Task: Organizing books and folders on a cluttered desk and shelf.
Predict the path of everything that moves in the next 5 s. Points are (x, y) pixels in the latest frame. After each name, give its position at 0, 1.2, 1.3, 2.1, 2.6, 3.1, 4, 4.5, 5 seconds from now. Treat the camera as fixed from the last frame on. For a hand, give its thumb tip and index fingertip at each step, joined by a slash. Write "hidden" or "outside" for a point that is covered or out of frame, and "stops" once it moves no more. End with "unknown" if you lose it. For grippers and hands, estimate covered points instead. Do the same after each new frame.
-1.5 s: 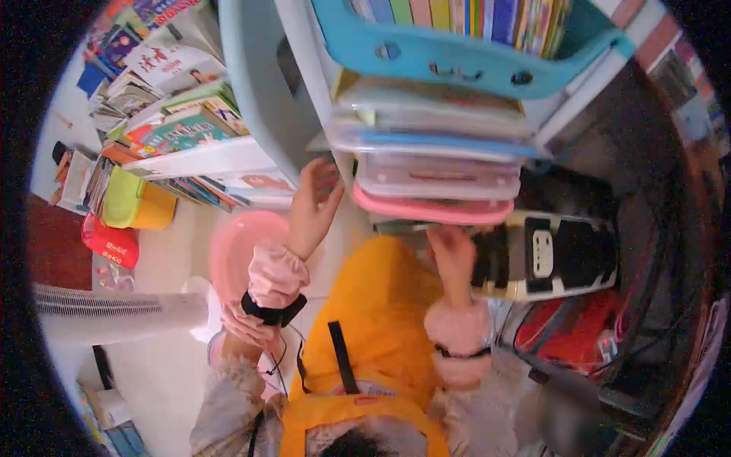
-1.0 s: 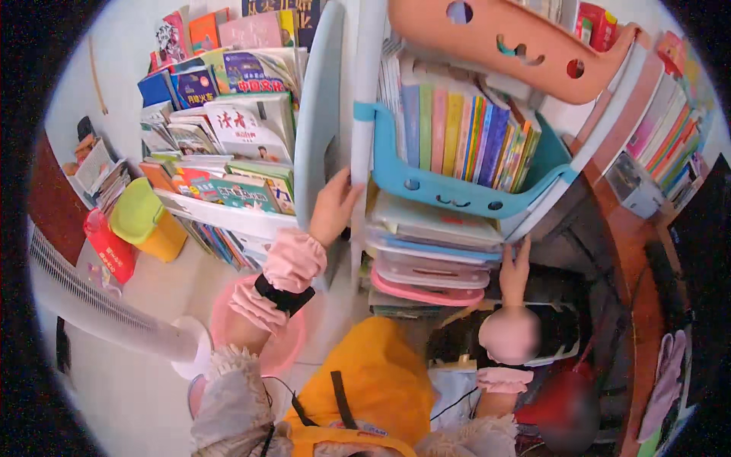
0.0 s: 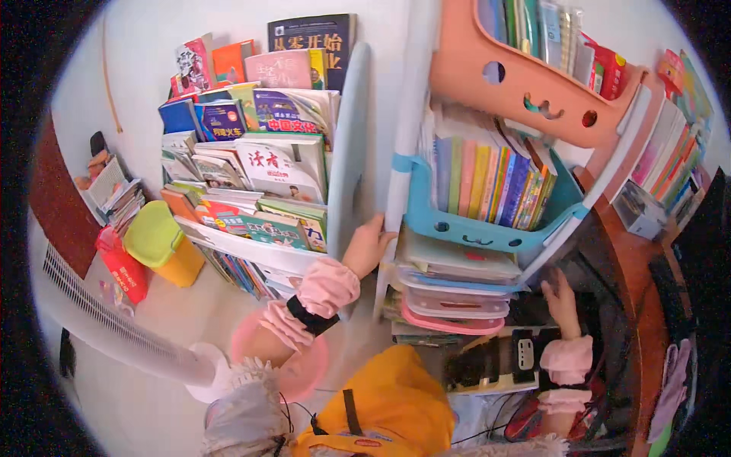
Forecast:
tiered book cart with peach and blue baskets: (475, 236) (475, 237) (475, 235) (478, 235) (477, 237) (478, 237) (482, 237) (491, 238) (478, 236)
left hand: (394, 234)/(386, 222) (392, 223)/(385, 208) (391, 223)/(384, 207) (383, 187)/(384, 151) (387, 189)/(387, 158) (385, 187)/(386, 155) (382, 187)/(380, 159) (399, 146)/(391, 115) (400, 110)/(388, 96)
right hand: (541, 287)/(551, 275) (532, 257)/(543, 251) (530, 256)/(541, 250) (475, 437)/(477, 433) (472, 450)/(475, 446) outside outside (579, 247)/(600, 223) (594, 173)/(597, 176)

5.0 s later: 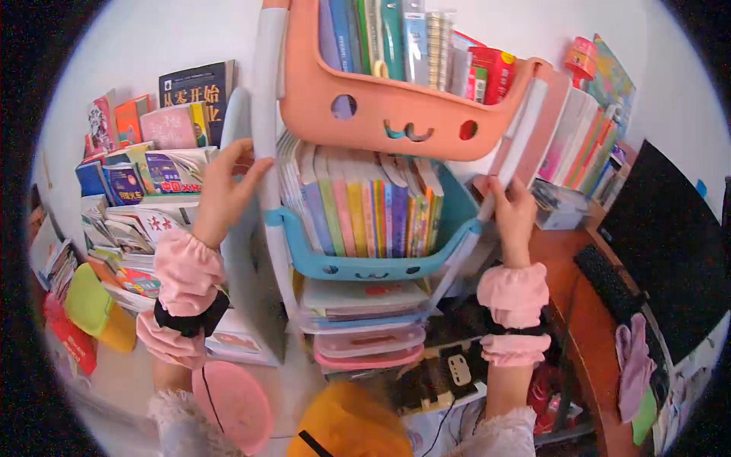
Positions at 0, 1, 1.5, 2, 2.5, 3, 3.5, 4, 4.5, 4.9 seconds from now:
tiered book cart with peach and blue baskets: (371, 271) (372, 272) (379, 270) (378, 270) (386, 271) (383, 272) (383, 270) (379, 272) (382, 270) (387, 271)
bunch of notebooks and binders: (383, 43) (383, 43) (383, 43) (383, 35) (364, 34) (410, 39) (384, 40) (393, 55) stops
row of books with pastel spines: (363, 211) (363, 211) (363, 211) (363, 211) (363, 211) (363, 211) (363, 211) (371, 209) (372, 205) (402, 207)
left hand: (267, 159)/(257, 145) (277, 134)/(261, 123) (332, 77)/(333, 27) outside outside outside (400, 1)/outside (324, 184)/(321, 164) (332, 162)/(308, 153) (373, 190)/(354, 149)

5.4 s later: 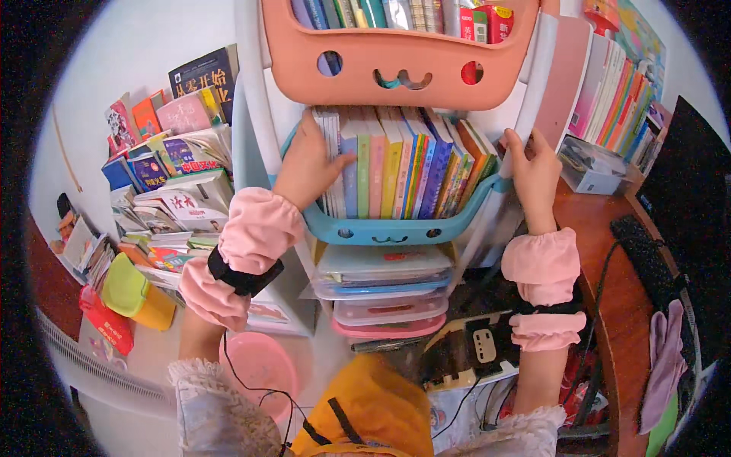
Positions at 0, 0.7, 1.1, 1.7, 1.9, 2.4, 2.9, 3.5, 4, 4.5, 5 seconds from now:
tiered book cart with peach and blue baskets: (389, 234) (388, 233) (388, 233) (388, 233) (388, 233) (388, 233) (388, 235) (389, 231) (359, 202) stops
left hand: (348, 154)/(314, 100) (350, 165)/(309, 108) (355, 161)/(329, 102) (324, 170)/(308, 123) (297, 250)/(285, 224) (335, 295)/(326, 255) (302, 250)/(292, 230) (300, 245)/(293, 229) (426, 401)/(442, 360) (368, 420)/(409, 411) (341, 367)/(344, 347)
right hand: (509, 132)/(522, 136) (423, 187)/(443, 199) (424, 184)/(440, 198) (443, 206)/(460, 212) (462, 255)/(477, 255) (438, 295)/(449, 259) (476, 233)/(485, 227) (475, 248)/(487, 242) (441, 336)/(416, 325) (428, 395)/(435, 367) outside/(535, 449)

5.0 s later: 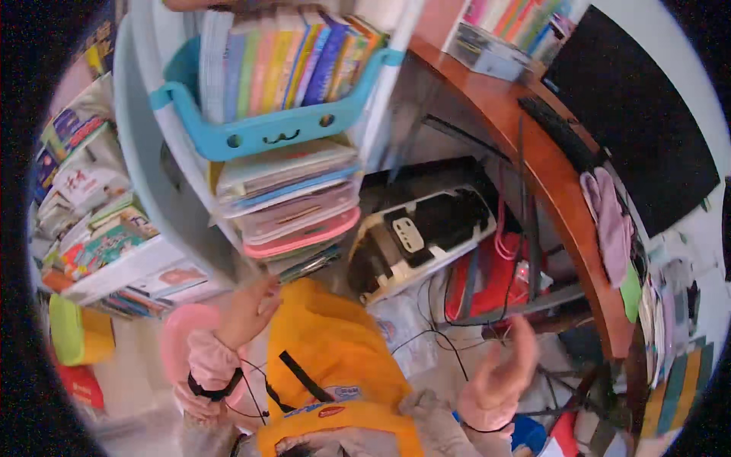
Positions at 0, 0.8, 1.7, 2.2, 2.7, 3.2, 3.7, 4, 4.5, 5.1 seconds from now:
lilac cleaning cloth: (607, 223) (607, 223) (607, 223) (607, 234) (589, 296) (557, 229) (541, 193) (484, 134) (566, 249) (641, 291)
green mouse pad: (630, 295) (630, 295) (630, 295) (630, 295) (630, 295) (630, 295) (630, 295) (630, 295) (630, 295) (605, 300)
black keyboard cable: (522, 160) (522, 160) (522, 160) (522, 160) (522, 160) (522, 160) (544, 116) (544, 139) (483, 156) (499, 139)
left hand: (277, 299)/(272, 276) (309, 335)/(306, 313) (303, 390)/(303, 377) (331, 340)/(328, 332) (301, 352)/(305, 341) (478, 255)/(468, 247) (568, 188)/(555, 185) (561, 222)/(552, 200) (491, 225)/(479, 194) (562, 360)/(575, 335)
right hand: (501, 346)/(521, 321) (621, 307)/(636, 282) (593, 323)/(599, 291) (613, 267)/(624, 236) (585, 331)/(590, 298) (581, 241)/(574, 215) (528, 210)/(538, 185) (478, 133)/(480, 107) (599, 304)/(586, 282) (638, 306)/(641, 291)

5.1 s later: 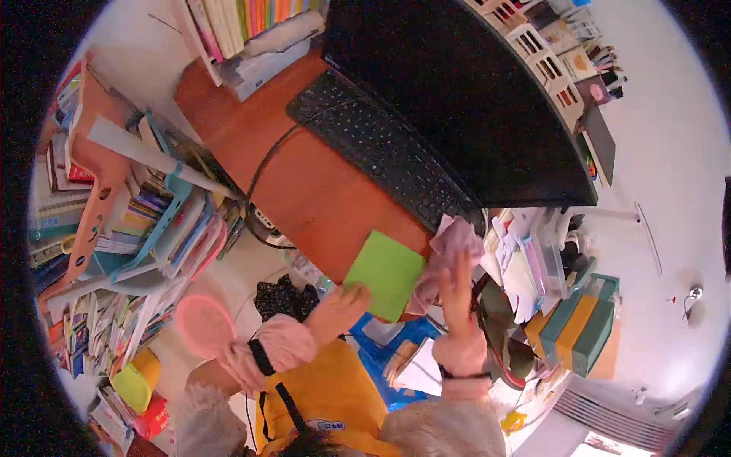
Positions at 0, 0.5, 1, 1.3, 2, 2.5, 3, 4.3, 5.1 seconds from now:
lilac cleaning cloth: (450, 257) (378, 255) (419, 274) (425, 282) stops
green mouse pad: (384, 275) (286, 249) (366, 222) (356, 234) stops
clear zip pouches with cartoon girl print: (306, 272) (306, 272) (306, 272) (306, 272) (306, 272) (267, 263) (258, 267) (140, 352) (199, 362)
left hand: (353, 313)/(365, 295) (260, 289)/(265, 269) (374, 266)/(380, 246) (283, 321)/(283, 311) (294, 378)/(292, 372) (280, 376)/(281, 371) (294, 380)/(292, 376) (231, 381)/(224, 368) (250, 394)/(247, 384)
right hand: (444, 272)/(460, 252) (368, 293)/(360, 271) (433, 299)/(424, 280) (339, 350)/(331, 338) (352, 279)/(357, 277) (348, 260)/(353, 255) (350, 277)/(352, 268) (297, 317)/(296, 306) (304, 317)/(300, 303)

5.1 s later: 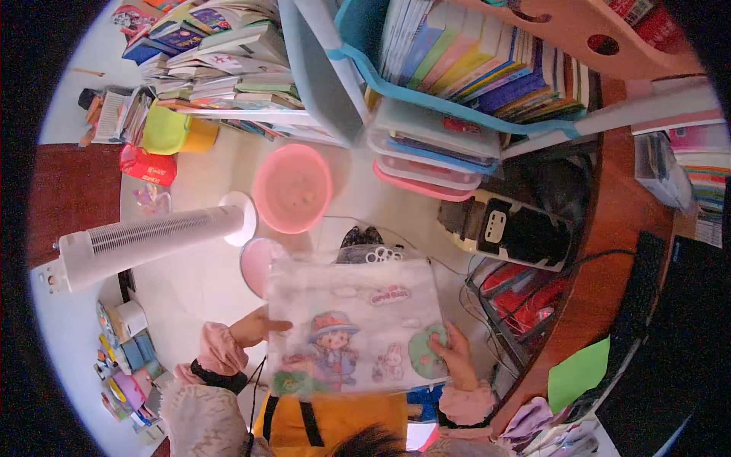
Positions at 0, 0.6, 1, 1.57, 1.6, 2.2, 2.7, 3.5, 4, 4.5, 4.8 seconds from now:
lilac cleaning cloth: (529, 420) (529, 420) (529, 420) (529, 420) (529, 420) (529, 420) (529, 420) (515, 405) (536, 400) (535, 383) (554, 404)
green mouse pad: (578, 372) (578, 372) (578, 372) (578, 372) (578, 372) (578, 372) (578, 372) (591, 381) (612, 307) (582, 342) (575, 346)
clear zip pouches with cartoon girl print: (356, 326) (387, 232) (407, 213) (420, 187) (422, 184) (443, 137) (443, 137) hidden hidden hidden hidden
left hand: (288, 327)/(293, 311) (321, 247)/(321, 226) (357, 240)/(352, 220) (387, 212)/(382, 196) (389, 213)/(383, 197) (437, 162)/(440, 163) (392, 281)/(396, 279) (572, 351)/(587, 337) (585, 278)/(583, 262) (560, 316)/(559, 308) (544, 332)/(556, 305)
right hand: (430, 341)/(436, 323) (443, 332)/(439, 318) (437, 343)/(434, 331) (441, 349)/(436, 340) (442, 349)/(437, 340) (440, 349)/(435, 339) (505, 422)/(524, 413) (491, 412)/(509, 407) (526, 391)/(546, 395) (508, 392)/(532, 384) (536, 410)/(553, 411)

